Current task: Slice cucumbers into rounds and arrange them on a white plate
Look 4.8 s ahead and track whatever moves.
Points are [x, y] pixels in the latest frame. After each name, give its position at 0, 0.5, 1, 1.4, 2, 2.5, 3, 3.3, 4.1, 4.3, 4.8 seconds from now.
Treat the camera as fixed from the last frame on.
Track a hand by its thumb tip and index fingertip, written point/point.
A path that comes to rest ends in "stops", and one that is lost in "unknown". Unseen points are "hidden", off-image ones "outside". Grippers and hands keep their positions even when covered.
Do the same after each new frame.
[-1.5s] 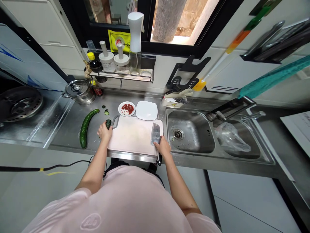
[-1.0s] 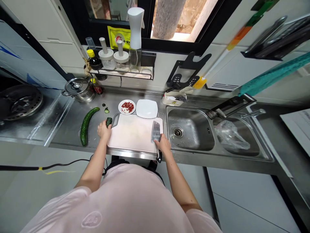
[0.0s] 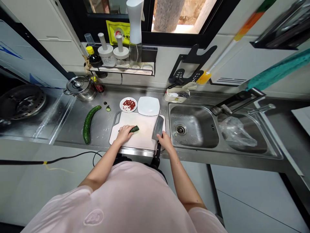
kitchen knife with black handle: [158, 134] [154, 131] [144, 131] [141, 131] [141, 132] [143, 135] [142, 133] stops
right hand: [158, 134]/[159, 136] [153, 130]/[153, 129] [146, 134]/[147, 134] [144, 136]/[145, 135] [144, 136]/[144, 136] [147, 141]/[146, 139] [145, 139]/[145, 138] [144, 137]/[144, 136] stops

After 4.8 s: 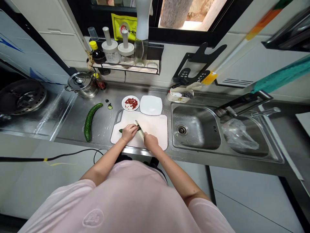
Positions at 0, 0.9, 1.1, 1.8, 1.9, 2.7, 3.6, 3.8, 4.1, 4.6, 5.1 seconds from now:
kitchen knife with black handle: [142, 131] [142, 131] [142, 132] [142, 131] [142, 132] [138, 126] [139, 127] [139, 128] [142, 132] [139, 127] [141, 131]
right hand: [145, 137]/[145, 137] [145, 137]/[145, 136] [146, 138]/[145, 137] [146, 138]/[145, 136] [146, 138]/[145, 137] [142, 132]/[141, 130] [143, 134]/[142, 132] [144, 135]/[143, 133] [147, 139]/[145, 137] [143, 134]/[142, 131] [146, 138]/[144, 136]

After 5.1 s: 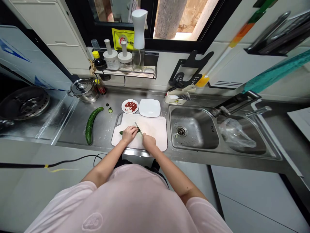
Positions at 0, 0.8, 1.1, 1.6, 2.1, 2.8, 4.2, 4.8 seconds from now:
kitchen knife with black handle: [141, 132] [144, 137] [141, 132] [141, 132] [146, 134] [151, 134] [153, 134] [153, 133]
thin round cucumber slice: hidden hidden hidden hidden hidden [140, 128] [126, 117] [126, 116]
left hand: [137, 131]/[138, 130] [137, 131]/[139, 130] [137, 130]/[139, 129] [137, 130]/[139, 130] [137, 130]/[138, 127] [140, 129]/[139, 124] [125, 117]/[125, 115] [125, 116]/[125, 116]
right hand: [146, 139]/[144, 137] [149, 145]/[147, 142] [146, 140]/[144, 138] [146, 139]/[144, 137] [151, 139]/[150, 138] [153, 138]/[154, 131] [158, 139]/[158, 133] [158, 139]/[158, 133]

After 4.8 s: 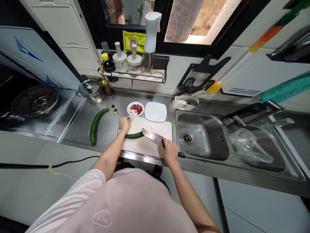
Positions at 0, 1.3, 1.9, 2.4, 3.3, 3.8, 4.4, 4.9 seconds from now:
kitchen knife with black handle: [158, 139] [147, 136] [147, 137] [149, 140] [145, 134] [146, 137] [145, 134] [144, 134]
left hand: [130, 119]/[130, 119] [141, 135]/[143, 134] stops
right hand: [163, 145]/[163, 139] [151, 142]/[151, 142] [151, 143]/[150, 143] [154, 148]/[152, 148] [149, 141]/[148, 141] [151, 144]/[150, 144] [149, 141]/[148, 141] [149, 141]/[148, 141]

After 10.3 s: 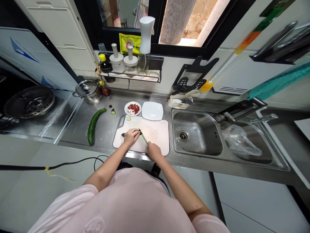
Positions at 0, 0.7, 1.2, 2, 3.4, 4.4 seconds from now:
kitchen knife with black handle: [146, 140] [148, 140] [151, 139] [154, 141] [156, 138] [145, 134]
thin round cucumber slice: hidden hidden [147, 131] [146, 132] [131, 119] [131, 119]
left hand: [139, 133]/[141, 133] [139, 133]/[140, 131] [136, 131]/[137, 128] [145, 132]/[145, 132] [128, 120]/[129, 119] [139, 133]/[141, 132]
right hand: [150, 147]/[149, 146] [153, 147]/[153, 147] [154, 146]/[155, 141] [155, 147]/[157, 140] [159, 145]/[159, 141] [148, 140]/[149, 140]

